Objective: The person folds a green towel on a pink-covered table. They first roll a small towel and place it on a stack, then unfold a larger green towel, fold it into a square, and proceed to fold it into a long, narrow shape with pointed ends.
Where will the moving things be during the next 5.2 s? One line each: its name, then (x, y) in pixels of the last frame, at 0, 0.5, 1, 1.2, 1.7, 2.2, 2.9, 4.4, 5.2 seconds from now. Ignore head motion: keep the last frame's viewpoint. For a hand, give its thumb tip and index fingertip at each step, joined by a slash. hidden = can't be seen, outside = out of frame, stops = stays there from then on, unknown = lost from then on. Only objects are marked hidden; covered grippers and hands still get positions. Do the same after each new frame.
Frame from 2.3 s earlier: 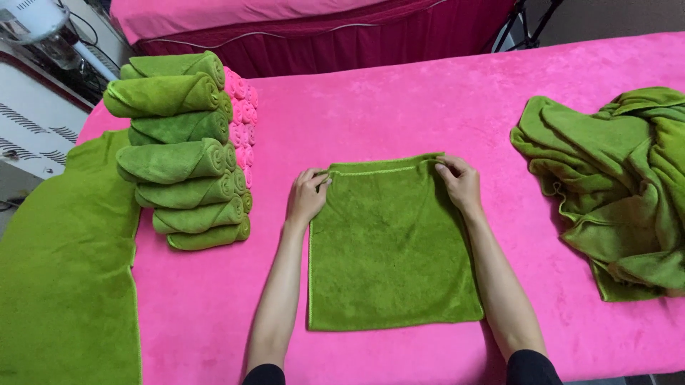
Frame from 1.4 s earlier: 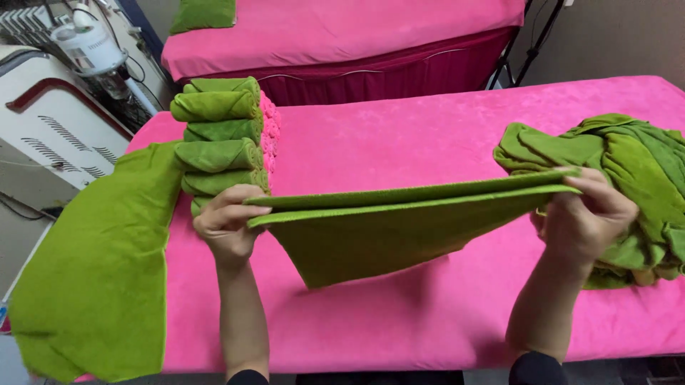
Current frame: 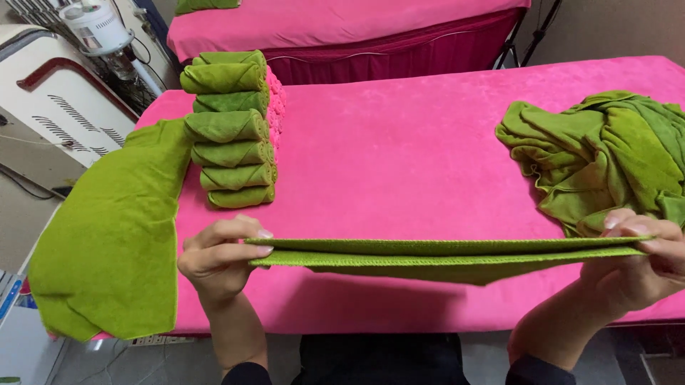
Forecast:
folded green towel: (439, 260) (425, 246) (398, 205) (398, 204) (402, 197) (400, 193) (398, 191) (397, 192) (397, 200)
left hand: (268, 254)/(266, 250) (296, 194)/(295, 190) (326, 154)/(327, 150) (329, 155)/(331, 153) (332, 156)/(333, 156) (330, 157)/(331, 156) (333, 157)/(334, 156) (356, 165)/(352, 155) (392, 179)/(389, 162)
right hand: (629, 250)/(644, 247) (566, 191)/(579, 184) (453, 150)/(458, 144) (448, 152)/(453, 140) (446, 152)/(448, 146) (449, 151)/(450, 147) (445, 153)/(447, 146) (425, 154)/(425, 145) (396, 177)/(391, 162)

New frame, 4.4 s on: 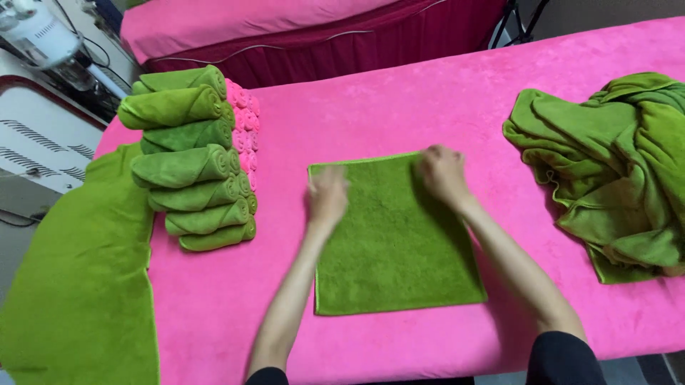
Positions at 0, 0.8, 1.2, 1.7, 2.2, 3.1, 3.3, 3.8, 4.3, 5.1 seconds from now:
left hand: (344, 185)/(339, 174) (385, 198)/(381, 176) (385, 199)/(381, 174) (353, 184)/(338, 168) (378, 196)/(366, 181) (379, 254)/(375, 233) (371, 251)/(362, 230) (383, 266)/(375, 241) (455, 295)/(445, 258) (488, 345)/(509, 316)
right hand: (421, 166)/(421, 156) (390, 196)/(383, 178) (388, 190)/(387, 174) (408, 175)/(414, 161) (390, 189)/(396, 174) (391, 240)/(394, 222) (398, 240)/(403, 222) (424, 267)/(433, 248) (463, 325)/(468, 309) (356, 342)/(338, 298)

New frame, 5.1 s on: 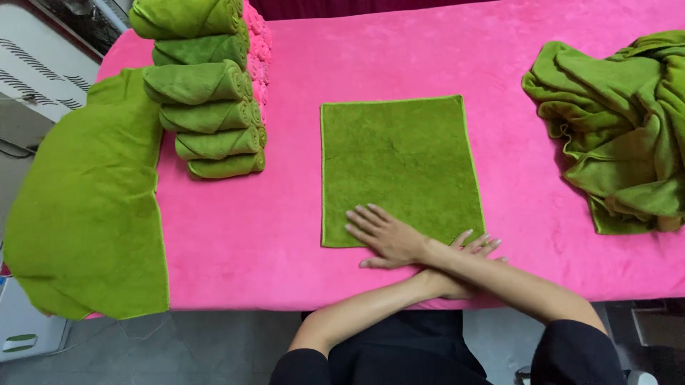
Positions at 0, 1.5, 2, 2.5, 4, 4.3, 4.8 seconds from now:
left hand: (480, 283)/(504, 257) (370, 205)/(363, 187) (335, 113)/(326, 104) (341, 118)/(327, 106) (352, 100)/(349, 103) stops
right hand: (358, 268)/(343, 228) (373, 232)/(376, 210) (365, 131)/(374, 116) (376, 106)/(381, 93) (337, 158)/(332, 166) (322, 176)/(316, 183) (327, 171)/(323, 180)

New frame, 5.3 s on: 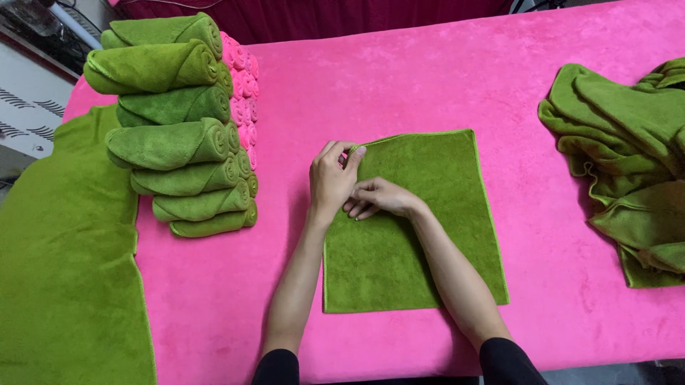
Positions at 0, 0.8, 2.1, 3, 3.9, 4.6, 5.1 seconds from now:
left hand: (362, 149)/(357, 148) (387, 165)/(383, 164) (420, 216)/(420, 216) (419, 218)/(422, 217) (421, 220)/(425, 220) (406, 199)/(397, 187) (385, 222)/(369, 200)
right hand: (350, 194)/(345, 203) (405, 140)/(400, 139) (421, 128)/(421, 120) (416, 129)/(417, 116) (407, 134)/(404, 120) (394, 143)/(390, 126) (362, 171)/(367, 151)

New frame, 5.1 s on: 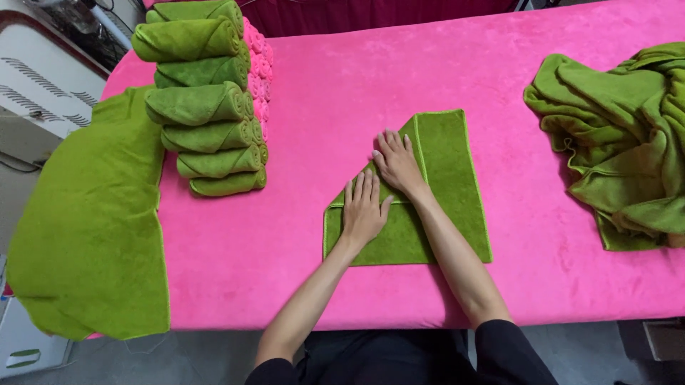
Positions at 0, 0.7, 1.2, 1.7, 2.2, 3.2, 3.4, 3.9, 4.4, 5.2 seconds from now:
left hand: (392, 196)/(378, 177) (387, 211)/(378, 208) (405, 189)/(396, 184) (386, 199)/(373, 203) (346, 229)/(344, 217) (400, 178)/(403, 175) (408, 182)/(407, 177) (417, 190)/(418, 189) (419, 191)/(421, 192) (428, 203)/(425, 200)
right hand: (372, 151)/(377, 133) (405, 133)/(403, 117) (402, 133)/(400, 117) (367, 159)/(379, 129) (362, 170)/(371, 141) (420, 170)/(413, 159) (406, 182)/(402, 172) (407, 172)/(399, 157) (420, 136)/(415, 127) (421, 127)/(421, 117)

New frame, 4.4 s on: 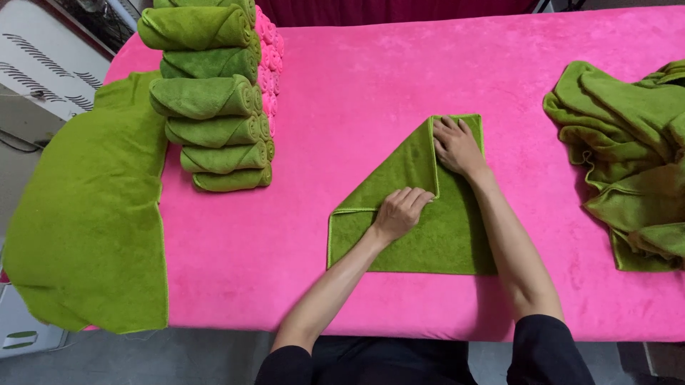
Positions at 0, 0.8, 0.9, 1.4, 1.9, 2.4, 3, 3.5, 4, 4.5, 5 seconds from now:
left hand: (428, 197)/(430, 198) (436, 209)/(433, 206) (436, 213)/(435, 206) (342, 212)/(351, 201) (326, 217)/(343, 207) (342, 219)/(344, 212) (404, 179)/(389, 153) (340, 217)/(343, 204) (336, 213)/(337, 210) (336, 219)/(336, 213) (484, 293)/(485, 272)
right hand: (431, 139)/(426, 129) (433, 130)/(433, 119) (430, 131)/(432, 119) (422, 137)/(432, 118) (424, 136)/(432, 116) (357, 204)/(348, 183) (419, 129)/(426, 112) (423, 128)/(430, 113) (424, 123)/(430, 111) (482, 121)/(483, 114) (512, 198)/(514, 186)

